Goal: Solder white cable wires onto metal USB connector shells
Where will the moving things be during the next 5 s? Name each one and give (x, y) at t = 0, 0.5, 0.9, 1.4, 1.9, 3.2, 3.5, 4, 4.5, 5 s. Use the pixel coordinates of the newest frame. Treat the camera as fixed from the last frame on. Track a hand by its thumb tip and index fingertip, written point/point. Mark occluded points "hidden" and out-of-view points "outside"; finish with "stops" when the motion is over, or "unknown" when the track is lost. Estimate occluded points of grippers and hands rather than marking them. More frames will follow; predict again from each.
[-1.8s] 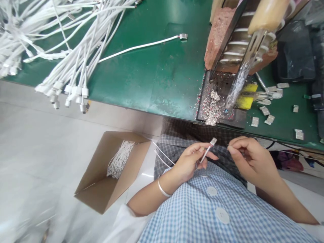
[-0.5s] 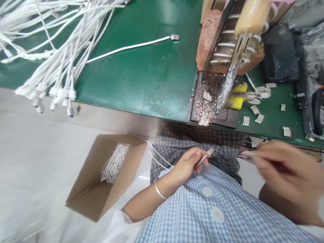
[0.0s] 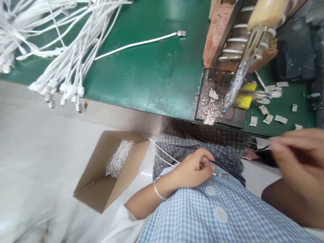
white two-lead cable: (185, 167) (185, 165) (189, 164) (188, 160) (187, 158) (191, 160) (190, 160) (189, 157) (188, 154) (187, 153)
left hand: (215, 170)/(212, 162) (215, 174)/(210, 164) (220, 165)/(221, 176) (220, 160)/(213, 166) (212, 158)/(213, 158) (225, 170)/(219, 168) (222, 164)/(217, 165) (216, 158)/(212, 160) (212, 156)/(210, 158) (212, 154)/(208, 158)

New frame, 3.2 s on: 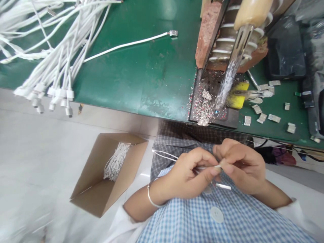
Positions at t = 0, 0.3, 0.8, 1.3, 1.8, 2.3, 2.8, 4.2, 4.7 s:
white two-lead cable: (186, 163) (185, 163) (184, 160) (183, 157) (182, 156) (186, 156) (181, 156) (175, 140) (169, 147)
metal USB connector: (262, 118) (262, 118) (262, 118) (262, 118) (263, 119) (226, 151) (220, 151) (238, 123) (272, 109)
thin solder wire: hidden hidden hidden hidden hidden hidden hidden (243, 131) (283, 113)
left hand: (220, 172)/(214, 170) (217, 167)/(212, 167) (211, 160)/(207, 163) (207, 158)/(205, 160) (206, 157)/(202, 160) (216, 159)/(211, 162) (211, 156)/(204, 159) (199, 131)/(194, 137) (192, 140)/(184, 146)
right hand: (223, 165)/(225, 170) (256, 161)/(254, 158) (281, 122)/(277, 121) (277, 117)/(273, 117) (261, 118)/(266, 118) (230, 152)/(229, 148) (228, 149)/(222, 147) (245, 133)/(253, 137) (290, 118)/(297, 122)

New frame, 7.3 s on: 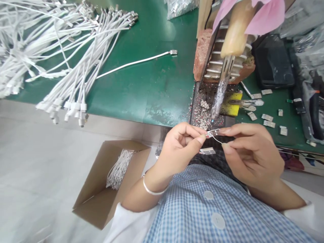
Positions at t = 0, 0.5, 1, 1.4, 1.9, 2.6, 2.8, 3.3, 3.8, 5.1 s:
white two-lead cable: (180, 147) (180, 143) (180, 139) (181, 138) (182, 138) (182, 137) (182, 137) (183, 140) (183, 139) (184, 142)
metal USB connector: (213, 133) (214, 129) (214, 125) (215, 124) (216, 123) (216, 123) (216, 123) (214, 127) stops
thin solder wire: (219, 141) (218, 138) (218, 134) (218, 134) (218, 133) (218, 132) (217, 133) (217, 134) (218, 132) (217, 131)
left hand: (209, 138)/(199, 142) (207, 134)/(201, 139) (209, 130)/(200, 135) (209, 128)/(200, 133) (211, 127)/(201, 132) (210, 128)/(201, 132) (210, 128)/(200, 133) (209, 131)/(201, 136) (209, 130)/(201, 136) (210, 131)/(203, 138)
right hand: (223, 146)/(227, 149) (222, 143)/(225, 147) (222, 138)/(226, 142) (222, 137)/(226, 143) (222, 137)/(227, 141) (223, 137)/(225, 141) (221, 137)/(224, 142) (221, 139)/(225, 143) (221, 135)/(225, 139) (217, 133)/(221, 138)

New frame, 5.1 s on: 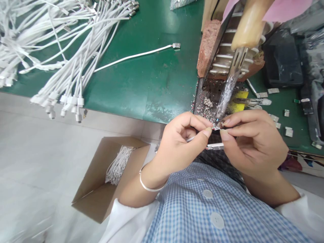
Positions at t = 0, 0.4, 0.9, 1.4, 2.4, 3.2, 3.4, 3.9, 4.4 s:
white two-lead cable: (186, 141) (186, 142) (184, 144) (187, 153) (184, 147) (186, 139) (186, 139) (185, 140) (185, 147)
metal USB connector: (218, 126) (218, 126) (216, 130) (218, 149) (218, 139) (218, 126) (218, 126) (217, 128) (218, 137)
thin solder wire: (221, 130) (219, 130) (217, 135) (219, 137) (222, 141) (219, 130) (218, 130) (216, 132) (221, 142)
left hand: (214, 130)/(207, 137) (215, 130)/(207, 137) (211, 134)/(203, 140) (212, 153)/(208, 155) (212, 141)/(203, 144) (212, 129)/(204, 133) (212, 129)/(205, 134) (214, 131)/(204, 136) (215, 139)/(204, 144)
right hand: (221, 133)/(225, 138) (219, 132)/(224, 138) (218, 138)/(222, 143) (220, 147)/(217, 150) (223, 146)/(224, 147) (222, 133)/(224, 139) (220, 133)/(225, 140) (218, 135)/(223, 142) (224, 144)/(228, 151)

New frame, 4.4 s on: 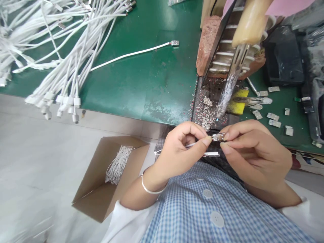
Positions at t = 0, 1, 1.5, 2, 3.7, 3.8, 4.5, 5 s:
white two-lead cable: (184, 147) (182, 164) (71, 190) (94, 173) hidden hidden hidden hidden
white two-lead cable: hidden hidden hidden hidden hidden hidden (131, 184) (153, 184)
metal USB connector: (218, 137) (217, 160) (90, 175) hidden hidden hidden hidden hidden
left hand: (215, 139)/(204, 144) (211, 158)/(202, 164) (56, 172)/(78, 190) (86, 162)/(81, 161) unknown
right hand: (224, 144)/(229, 152) (228, 165)/(237, 175) (217, 170)/(223, 183) unknown

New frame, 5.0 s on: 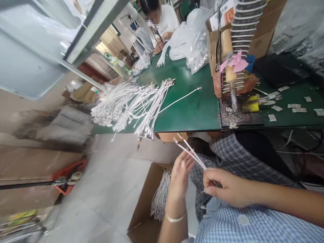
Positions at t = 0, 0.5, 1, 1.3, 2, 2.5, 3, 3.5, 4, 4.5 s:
white two-lead cable: (204, 167) (225, 158) (223, 149) (222, 146) (220, 147) (221, 145) (219, 143) (220, 144) (218, 142) (218, 140)
thin solder wire: hidden (261, 140) (256, 140) (254, 140) (248, 141) (248, 141) (247, 141) (248, 139) (245, 141) (243, 138)
left hand: (183, 163)/(188, 152) (232, 147)/(255, 165) (238, 148)/(238, 155) (236, 142)/(237, 150) (234, 141)/(237, 153) (235, 141)/(237, 149) (235, 138)/(236, 145) (235, 142)/(238, 146) (230, 139)/(231, 142) (230, 136)/(230, 141)
right hand: (205, 193)/(209, 193) (263, 139)/(261, 146) (249, 139)/(248, 142) (248, 136)/(248, 139) (244, 135)/(246, 140) (244, 135)/(244, 137) (246, 137)/(243, 137) (246, 135)/(246, 138) (246, 136)/(242, 136) (245, 135)/(244, 135)

